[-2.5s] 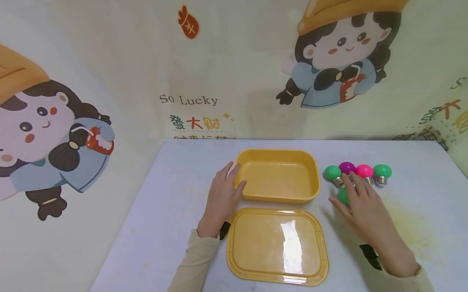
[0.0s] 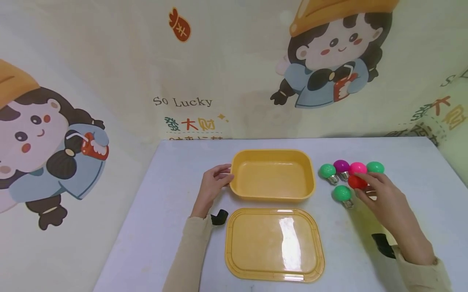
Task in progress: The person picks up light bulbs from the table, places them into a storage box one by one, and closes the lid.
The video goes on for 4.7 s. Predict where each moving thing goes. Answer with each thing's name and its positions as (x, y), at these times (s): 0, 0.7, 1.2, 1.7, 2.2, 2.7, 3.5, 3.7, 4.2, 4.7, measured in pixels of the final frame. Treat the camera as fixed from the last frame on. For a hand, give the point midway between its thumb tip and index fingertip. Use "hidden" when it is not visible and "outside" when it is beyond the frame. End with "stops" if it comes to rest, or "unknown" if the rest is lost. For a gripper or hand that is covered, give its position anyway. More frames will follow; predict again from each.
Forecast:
red light bulb: (358, 182) (325, 177) (299, 170) (279, 168) (266, 167) (257, 165) (248, 166) (248, 165) (246, 167) (243, 171)
right hand: (359, 186) (325, 179) (298, 172) (279, 170) (265, 169) (255, 167) (246, 166) stops

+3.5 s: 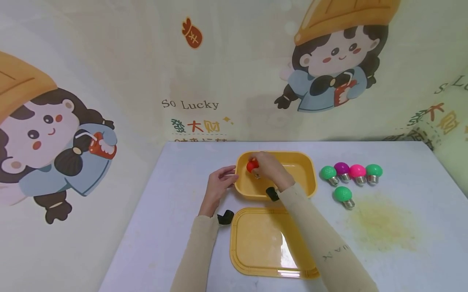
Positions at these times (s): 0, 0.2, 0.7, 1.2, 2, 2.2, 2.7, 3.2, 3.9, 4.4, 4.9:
right hand: (250, 167) (250, 166) (248, 167) (248, 165) (257, 167) (262, 168) (273, 169) (282, 172) (302, 175) (318, 178) (330, 184)

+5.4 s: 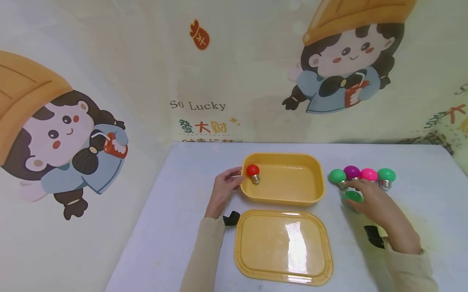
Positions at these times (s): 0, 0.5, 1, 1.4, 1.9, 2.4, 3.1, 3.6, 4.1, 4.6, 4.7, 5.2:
green light bulb: (354, 198) (352, 201) (351, 200) (349, 194) (341, 189) (330, 183) (313, 176) (302, 172) (290, 169) (285, 168) (283, 169) (277, 169)
right hand: (346, 197) (350, 200) (349, 198) (346, 193) (340, 186) (329, 181) (311, 176) (300, 172) (287, 168) (282, 166) (281, 166) (273, 168)

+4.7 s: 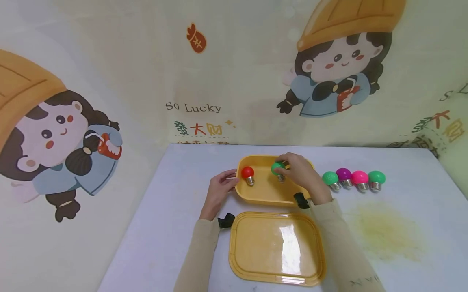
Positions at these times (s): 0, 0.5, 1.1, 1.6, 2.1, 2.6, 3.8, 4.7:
green light bulb: (278, 170) (272, 171) (264, 171) stops
right hand: (275, 168) (267, 170) (260, 169) (258, 170) (257, 170) (261, 167) (288, 169) (313, 172)

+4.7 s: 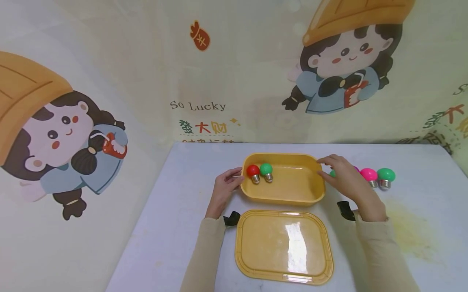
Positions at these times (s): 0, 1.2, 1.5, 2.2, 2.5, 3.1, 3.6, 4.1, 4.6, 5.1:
green light bulb: (333, 174) (338, 175) (338, 175) (334, 179) (334, 179) (334, 177) (330, 170) (318, 163) (303, 164) (291, 165)
right hand: (319, 170) (334, 174) (336, 177) (335, 181) (334, 181) (333, 179) (331, 172) (318, 165) (302, 165) (290, 167)

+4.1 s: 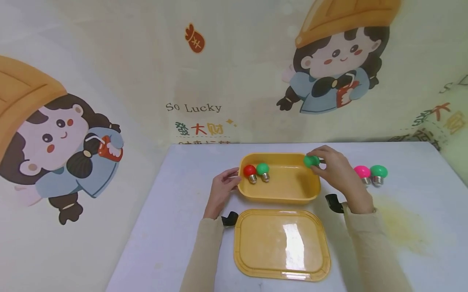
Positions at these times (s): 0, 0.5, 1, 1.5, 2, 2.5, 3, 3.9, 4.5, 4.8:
green light bulb: (312, 161) (298, 163) (286, 164) (281, 168) (278, 169) (276, 171) (280, 171) stops
right hand: (312, 163) (297, 164) (285, 166) (280, 168) (277, 168) (276, 169) (278, 167) (306, 163) (320, 164) (330, 168)

